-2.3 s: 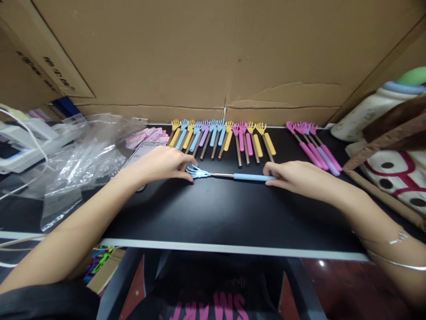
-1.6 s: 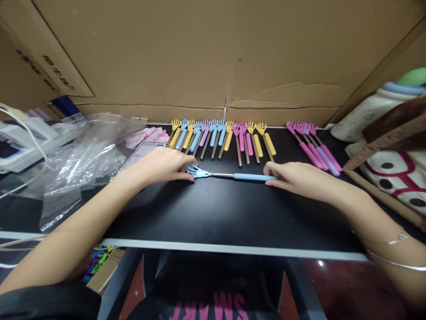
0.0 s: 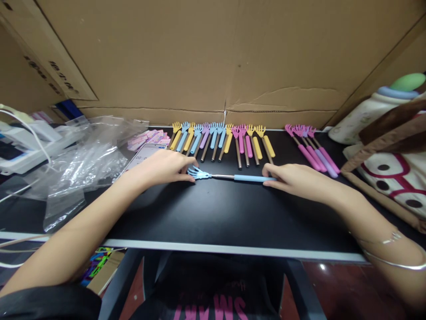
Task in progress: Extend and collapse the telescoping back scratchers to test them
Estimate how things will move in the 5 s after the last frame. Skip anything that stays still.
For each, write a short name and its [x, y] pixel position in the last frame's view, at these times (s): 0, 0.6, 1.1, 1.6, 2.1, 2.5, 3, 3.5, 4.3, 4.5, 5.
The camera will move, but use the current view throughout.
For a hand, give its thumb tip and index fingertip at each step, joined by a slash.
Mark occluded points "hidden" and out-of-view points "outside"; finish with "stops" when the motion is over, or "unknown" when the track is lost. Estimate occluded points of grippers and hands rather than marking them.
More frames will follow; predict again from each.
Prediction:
blue telescoping back scratcher: [231, 177] [231, 177] [231, 177] [231, 177] [231, 179] [231, 177] [234, 183] [237, 155] [243, 142] [243, 141] [239, 142]
left hand: [196, 179]/[194, 168] [195, 179]/[194, 168] [196, 179]/[194, 168] [196, 178]/[196, 169] [203, 181]/[204, 172] [206, 177]/[206, 173] [221, 183]/[213, 181] [200, 152]/[191, 155] [142, 136]/[127, 138] [136, 135]/[120, 137] [138, 136]/[131, 139]
right hand: [264, 182]/[270, 180] [264, 182]/[270, 181] [264, 182]/[270, 180] [264, 182]/[270, 181] [264, 182]/[270, 181] [264, 181]/[268, 179] [243, 186]/[245, 182] [272, 158]/[275, 160] [345, 145]/[356, 146] [349, 148]/[358, 145] [335, 154]/[338, 150]

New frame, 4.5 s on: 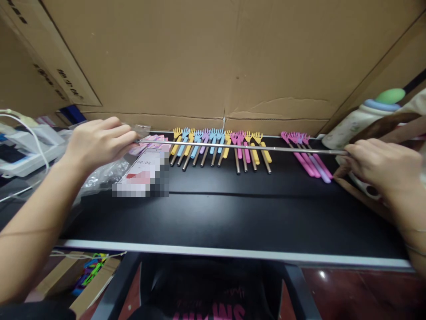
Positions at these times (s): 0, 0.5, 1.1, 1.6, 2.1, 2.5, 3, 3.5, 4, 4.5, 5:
blue telescoping back scratcher: [241, 148] [237, 148] [238, 165] [237, 171] [237, 164] [240, 155] [238, 160] [236, 169] [237, 154] [240, 154] [235, 167]
left hand: [140, 141]/[124, 143] [141, 142]/[134, 144] [213, 164]/[201, 165] [225, 172]/[213, 173] [209, 164]/[196, 164] [152, 148]/[138, 149] [149, 152]/[139, 155] [225, 169]/[213, 170] [180, 155]/[168, 153] [157, 147]/[149, 149] [228, 168]/[216, 167]
right hand: [340, 155]/[348, 152] [327, 161]/[330, 157] [265, 166]/[270, 168] [244, 174]/[249, 174] [258, 165]/[270, 167] [326, 162]/[337, 164] [318, 166]/[329, 168] [242, 172]/[250, 171] [294, 161]/[301, 161] [317, 159]/[319, 160] [242, 166]/[246, 168]

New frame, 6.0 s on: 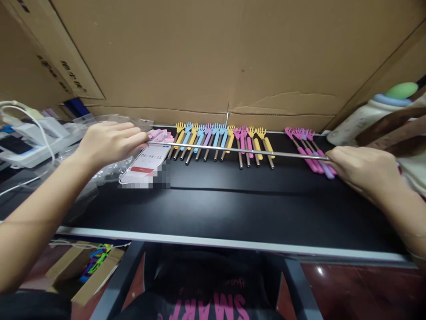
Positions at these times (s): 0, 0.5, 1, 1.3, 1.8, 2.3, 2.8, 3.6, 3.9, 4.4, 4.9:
blue telescoping back scratcher: [239, 150] [239, 148] [233, 147] [228, 145] [226, 143] [229, 143] [244, 144] [239, 157] [242, 159] [240, 158] [240, 166]
left hand: [149, 143]/[138, 144] [139, 140]/[127, 142] [122, 138]/[118, 140] [108, 128]/[103, 125] [108, 125]/[95, 123] [103, 128]/[79, 113] [160, 130]/[154, 113] [196, 152]/[194, 122] [201, 158]/[195, 128] [204, 158]/[208, 144] [212, 169]/[208, 161]
right hand: [325, 159]/[334, 163] [336, 162]/[342, 164] [333, 162]/[338, 161] [339, 162]/[343, 159] unknown

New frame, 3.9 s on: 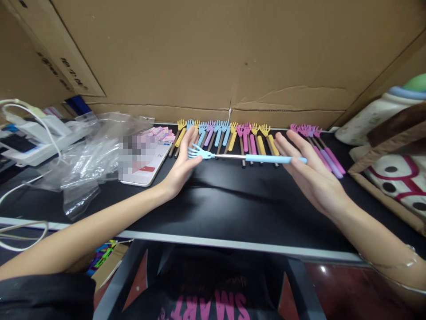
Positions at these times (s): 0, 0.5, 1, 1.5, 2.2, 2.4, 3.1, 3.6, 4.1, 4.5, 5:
blue telescoping back scratcher: [244, 157] [243, 156] [242, 165] [242, 166] [243, 168] [239, 167] [236, 137] [235, 140] [241, 161] [239, 162] [244, 143]
left hand: [202, 156]/[196, 125] [204, 156]/[209, 142] [213, 168]/[209, 159] [219, 166]/[215, 161] [225, 169]/[222, 163] [226, 166]/[220, 166] [123, 121]/[111, 125] [136, 129]/[132, 138] [227, 158]/[216, 160] [228, 162]/[215, 163] [178, 139]/[168, 145]
right hand: [294, 156]/[285, 130] [283, 161]/[270, 153] [268, 173]/[262, 167] [260, 172]/[255, 167] [251, 173]/[250, 165] [244, 171]/[248, 167] [350, 154]/[357, 153] [328, 159]/[334, 156] [249, 161]/[258, 165] [242, 163]/[251, 165] [304, 150]/[317, 152]

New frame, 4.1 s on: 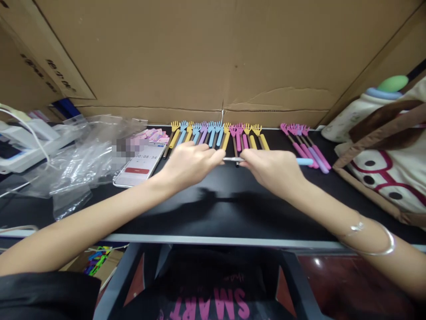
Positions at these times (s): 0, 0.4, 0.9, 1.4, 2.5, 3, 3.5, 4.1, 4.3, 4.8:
blue telescoping back scratcher: [234, 159] [232, 160] [237, 142] [233, 147] [233, 162] [231, 164] [231, 139] [232, 144] stops
left hand: [221, 157]/[210, 159] [222, 161]/[210, 163] [172, 139]/[162, 146] [143, 137]/[141, 143] [226, 161]/[216, 160] [223, 163]/[213, 164] [156, 133]/[150, 137] [141, 134]/[140, 139] [140, 135]/[141, 140] [147, 137]/[147, 141]
right hand: [241, 159]/[250, 163] [235, 161]/[244, 163] [293, 148]/[306, 149] [308, 156]/[317, 153] [235, 164]/[247, 165] [233, 166]/[243, 167] [292, 150]/[307, 150] [305, 154]/[316, 152] [306, 153]/[319, 153] [306, 152]/[314, 151]

